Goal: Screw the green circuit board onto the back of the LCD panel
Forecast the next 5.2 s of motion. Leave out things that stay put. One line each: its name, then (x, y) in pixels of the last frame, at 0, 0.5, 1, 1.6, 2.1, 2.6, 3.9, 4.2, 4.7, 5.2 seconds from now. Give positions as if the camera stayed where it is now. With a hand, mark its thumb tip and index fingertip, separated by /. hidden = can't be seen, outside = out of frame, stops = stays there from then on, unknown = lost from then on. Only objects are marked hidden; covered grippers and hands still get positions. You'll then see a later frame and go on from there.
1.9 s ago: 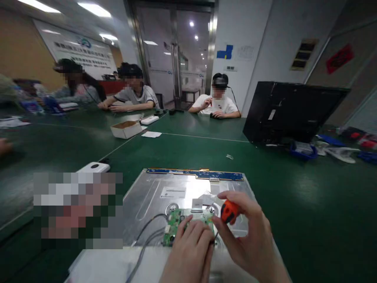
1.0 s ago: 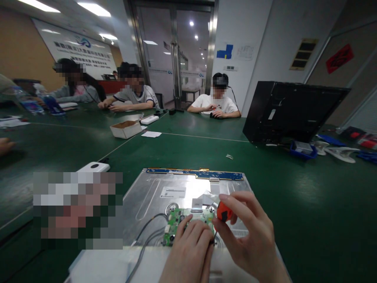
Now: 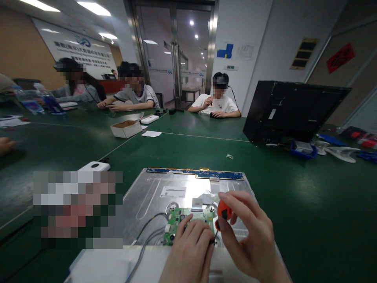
right hand: (227, 221)/(219, 198) (224, 221)/(227, 201) (226, 223)/(221, 194) (223, 223)/(221, 195) (222, 226)/(224, 201) (224, 225)/(221, 195) (224, 224)/(222, 200) (224, 228)/(219, 199) stops

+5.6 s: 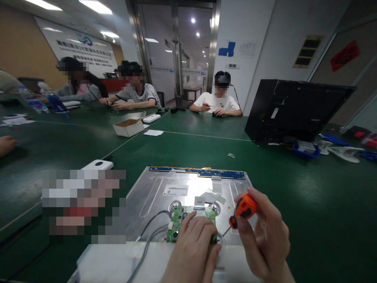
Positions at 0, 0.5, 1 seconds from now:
orange and black screwdriver: (242, 211) (250, 200) (248, 226)
LCD panel with metal back: (183, 222) (187, 226) (191, 224)
left hand: (212, 245)/(221, 241) (129, 234)/(132, 211) (132, 238)/(135, 216)
right hand: (241, 222)/(249, 193) (241, 197)/(245, 178) (250, 228)/(242, 222)

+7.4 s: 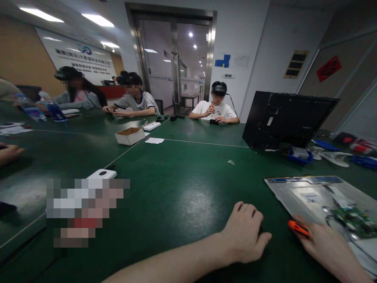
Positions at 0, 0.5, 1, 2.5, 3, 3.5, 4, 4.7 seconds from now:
orange and black screwdriver: hidden (228, 255) (208, 279) (246, 224) (235, 217) (228, 196) (239, 193) (235, 200)
LCD panel with metal back: hidden (290, 226) (261, 227) (204, 209) (205, 205) (200, 211) (199, 217) (199, 218)
left hand: (272, 239)/(263, 225) (243, 193)/(243, 189) (220, 202)/(219, 189) (180, 183)/(183, 181) (183, 178)/(187, 178) (186, 185)/(187, 179) (188, 186)/(188, 181) (175, 203)/(180, 201)

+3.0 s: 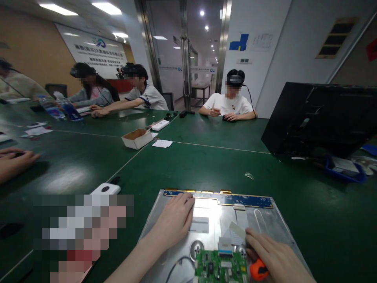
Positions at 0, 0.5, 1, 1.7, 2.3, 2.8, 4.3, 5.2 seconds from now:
orange and black screwdriver: (259, 270) (249, 237) (265, 236) (261, 253) (259, 249) (254, 254) outside (222, 240)
LCD panel with metal back: (218, 245) (211, 258) (209, 267) (210, 282) stops
green circuit board: (221, 267) (221, 267) (221, 267) (221, 267) (221, 267) (221, 267) outside (212, 248)
left hand: (192, 208)/(197, 205) (195, 218)/(197, 205) (197, 220)/(198, 207) (180, 250)/(187, 245) (181, 244)/(184, 248) (185, 244)/(186, 246) (191, 239)/(194, 234) (190, 237)/(192, 238)
right hand: (256, 258)/(240, 241) (254, 239)/(243, 232) (259, 234)/(250, 228) (250, 261)/(250, 263) (254, 255)/(255, 258) (257, 261)/(251, 254) outside (223, 246)/(218, 242)

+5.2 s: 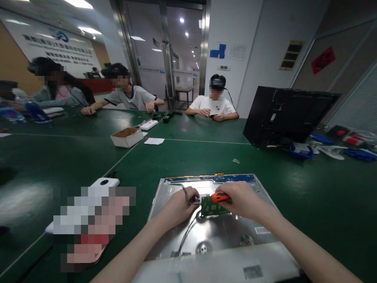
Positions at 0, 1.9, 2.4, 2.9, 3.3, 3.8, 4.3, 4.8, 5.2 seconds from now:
orange and black screwdriver: (221, 197) hidden hidden (263, 242) (227, 187) (229, 189) stops
green circuit board: (214, 206) (224, 231) stops
left hand: (195, 204)/(197, 203) (198, 205)/(200, 205) (198, 205)/(200, 204) (197, 206)/(199, 206) (195, 205)/(196, 207) (196, 202)/(199, 204) (201, 218)/(203, 218) stops

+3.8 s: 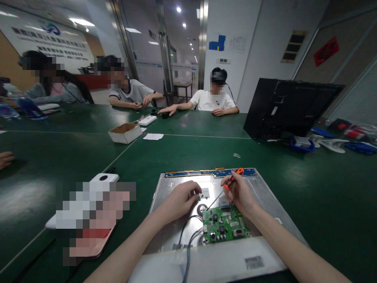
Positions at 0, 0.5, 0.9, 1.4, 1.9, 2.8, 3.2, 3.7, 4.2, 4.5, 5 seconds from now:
orange and black screwdriver: (230, 182) (232, 182) (231, 181) (231, 181) (231, 180) (233, 168) (228, 169) (220, 182) (217, 185) stops
left hand: (197, 196)/(200, 198) (202, 212)/(204, 211) (204, 213)/(204, 210) (202, 214)/(203, 212) (205, 212)/(207, 211) (205, 209)/(207, 212) (203, 210)/(206, 212) stops
right hand: (229, 172)/(223, 186) (231, 170)/(224, 185) (229, 171)/(224, 185) (229, 171)/(224, 185) (230, 169)/(224, 182) (225, 163)/(226, 166) (217, 174)/(229, 157) (214, 192)/(225, 167) (212, 194)/(221, 168) (211, 194)/(220, 168) (210, 196)/(218, 171)

